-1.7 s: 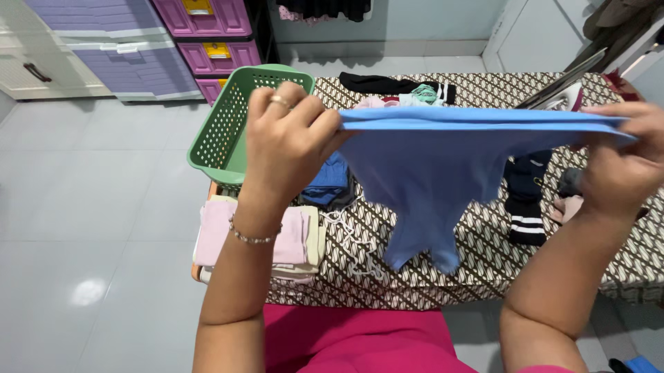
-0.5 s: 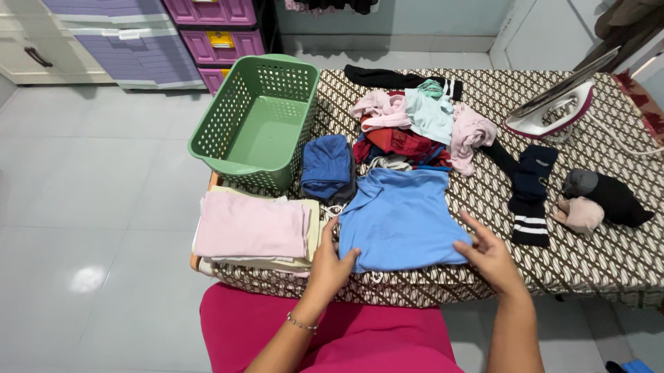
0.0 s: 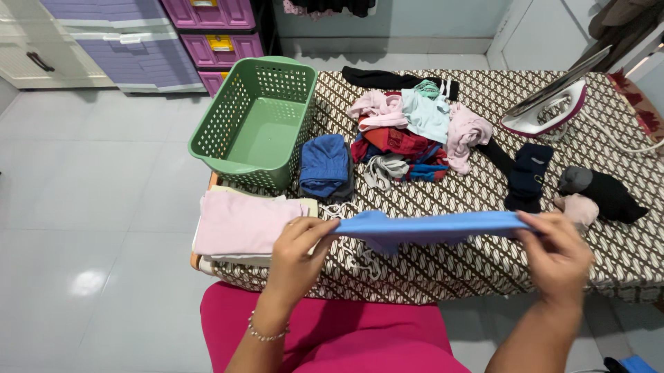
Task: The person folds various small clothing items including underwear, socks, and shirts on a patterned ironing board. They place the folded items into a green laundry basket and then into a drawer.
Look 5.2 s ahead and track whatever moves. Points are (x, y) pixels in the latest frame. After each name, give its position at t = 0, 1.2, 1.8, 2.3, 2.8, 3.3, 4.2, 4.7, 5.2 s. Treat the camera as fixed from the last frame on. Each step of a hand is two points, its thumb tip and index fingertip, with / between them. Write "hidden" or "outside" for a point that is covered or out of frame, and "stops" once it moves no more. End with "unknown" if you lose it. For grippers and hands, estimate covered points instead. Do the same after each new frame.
blue tank top: (420, 228) (468, 235) (403, 236) (394, 244) (398, 269) (303, 218) (241, 223) (261, 228) (246, 224)
left hand: (335, 236)/(336, 221) (368, 229)/(374, 223) (357, 198)/(348, 198) (392, 238)/(389, 224) (397, 247)/(395, 219) (272, 185)/(277, 169) (240, 202)/(233, 188) (246, 212)/(236, 192) (324, 217)/(308, 189)
right hand: (518, 228)/(524, 214) (567, 211)/(573, 215) (469, 199)/(473, 190) (395, 232)/(399, 212) (407, 238)/(419, 207) (348, 235)/(337, 212) (259, 221)/(269, 193) (316, 229)/(316, 214) (450, 127)/(453, 124)

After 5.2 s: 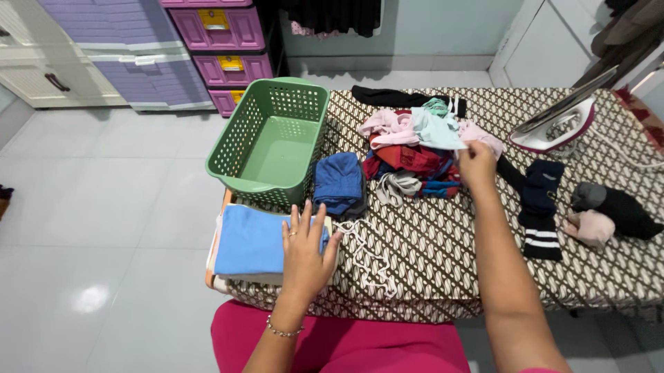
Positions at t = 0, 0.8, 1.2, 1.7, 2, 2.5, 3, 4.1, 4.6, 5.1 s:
pale mint tank top with cartoon print: (438, 127) (430, 194) (425, 209) (425, 209) (422, 212) (460, 222) (437, 212) (410, 237) (422, 232) (445, 270)
left hand: (338, 234)/(322, 205) (401, 228)/(401, 226) (390, 212)/(391, 208) (396, 235)/(393, 220) (389, 233)/(394, 219) (349, 207)/(346, 202) (356, 167)/(314, 168) (356, 229)/(351, 228) (355, 254)/(355, 244) (350, 210)/(333, 190)
right hand: (460, 144)/(463, 142) (458, 183)/(459, 167) (397, 246)/(392, 230) (405, 243)/(407, 235) (408, 246)/(401, 239) (631, 218)/(608, 219) (546, 193)/(570, 179) (480, 232)/(455, 225) (508, 239)/(511, 218) (547, 224)/(581, 197)

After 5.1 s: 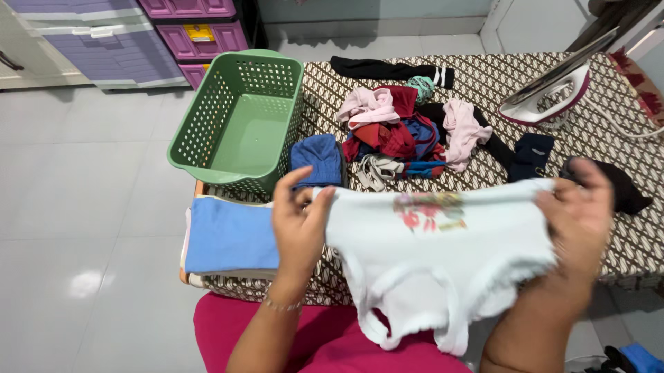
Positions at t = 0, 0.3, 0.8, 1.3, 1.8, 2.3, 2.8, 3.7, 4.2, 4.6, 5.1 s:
pale mint tank top with cartoon print: (431, 254) (417, 231) (411, 228) (417, 228) (414, 226) (416, 228) (418, 227) (418, 227) (423, 226) (443, 223) (446, 196)
left hand: (328, 195)/(309, 174) (354, 194)/(340, 170) (376, 270)/(360, 265) (377, 237)/(379, 243) (393, 235)/(400, 232) (382, 220)/(391, 210) (385, 222)/(389, 208) (364, 188)/(350, 195) (362, 191)/(351, 197) (363, 180)/(360, 182) (355, 170)/(357, 152)
right hand: (539, 202)/(576, 172) (480, 192)/(492, 179) (429, 257)/(444, 263) (376, 284)/(389, 268) (408, 258)/(416, 259) (385, 268)/(398, 268) (393, 290)/(390, 283) (471, 185)/(482, 199) (491, 180)/(494, 182) (543, 177)/(545, 180) (550, 163)/(573, 127)

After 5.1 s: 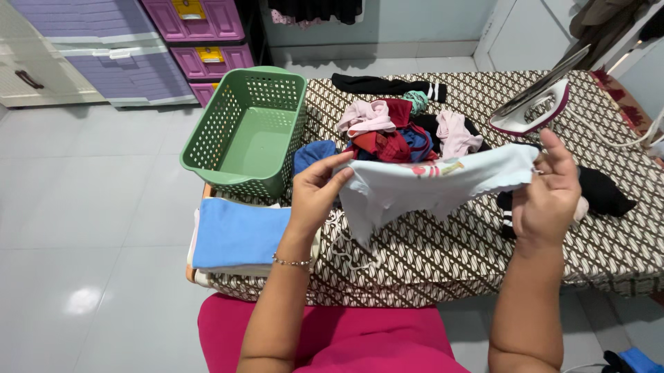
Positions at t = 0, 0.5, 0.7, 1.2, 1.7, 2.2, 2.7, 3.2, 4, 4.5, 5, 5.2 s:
pale mint tank top with cartoon print: (431, 189) (426, 189) (441, 212) (419, 239) (407, 246) (391, 261) (268, 214) (249, 223) (246, 226) (246, 231) (249, 226) (249, 226)
left hand: (349, 171)/(350, 154) (327, 179)/(324, 161) (320, 198)/(313, 189) (345, 186)/(339, 186) (387, 224)/(390, 217) (399, 228)/(395, 213) (220, 168)/(226, 155) (193, 208)/(181, 203) (242, 211)/(242, 200) (211, 209)/(208, 193) (334, 233)/(332, 220) (370, 242)/(369, 229)
right hand: (528, 161)/(548, 129) (538, 169)/(561, 154) (584, 209)/(615, 207) (477, 181)/(490, 162) (390, 237)/(396, 217) (406, 239)/(428, 201) (338, 231)/(328, 213) (296, 209)/(301, 191) (245, 241)/(252, 205) (281, 256)/(282, 225) (443, 155)/(457, 144) (464, 142)/(496, 132)

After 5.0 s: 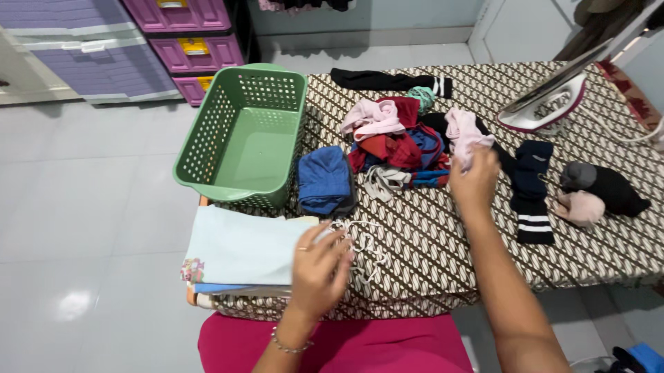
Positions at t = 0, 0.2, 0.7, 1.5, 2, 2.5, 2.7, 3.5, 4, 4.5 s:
light pink tank top: (467, 135) (467, 139) (408, 193) (397, 221) (385, 253) (407, 261) (447, 235) (416, 229) (406, 233) (406, 239)
left hand: (350, 252)/(348, 239) (390, 262)/(389, 248) (388, 229)/(393, 226) (393, 239)/(391, 210) (377, 233)/(377, 186) (390, 273)/(389, 204) (375, 243)/(372, 205) (361, 222)/(356, 209) (388, 236)/(390, 230) (367, 269)/(377, 257)
right hand: (455, 160)/(469, 148) (474, 144)/(507, 133) (413, 226)/(419, 216) (404, 252)/(429, 202) (400, 254)/(395, 226) (439, 225)/(416, 220) (493, 201)/(469, 193) (461, 217)/(466, 209) (412, 237)/(412, 223) (451, 261)/(448, 251)

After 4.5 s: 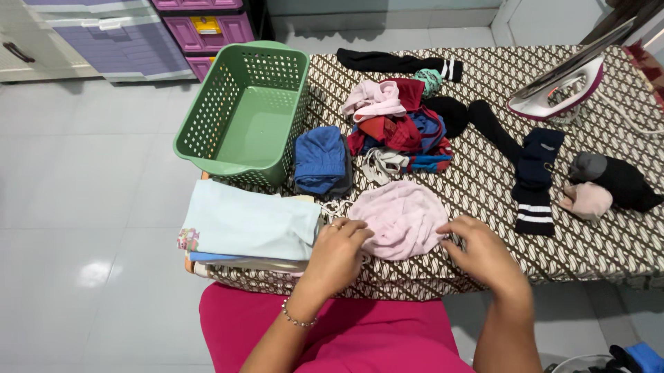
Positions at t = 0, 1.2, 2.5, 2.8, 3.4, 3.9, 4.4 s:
light pink tank top: (398, 220) (458, 259) (423, 232) (417, 219) (426, 184) (439, 241) (416, 213)
left hand: (357, 247)/(368, 235) (395, 234)/(382, 220) (341, 192)/(349, 188) (329, 168)/(336, 161) (311, 117)/(309, 90) (311, 252)/(302, 259) (352, 203)/(359, 199)
right hand: (444, 243)/(441, 233) (633, 309)/(614, 287) (537, 249)/(539, 223) (546, 247)/(551, 224) (591, 145)/(605, 143) (642, 299)/(611, 291) (491, 196)/(471, 190)

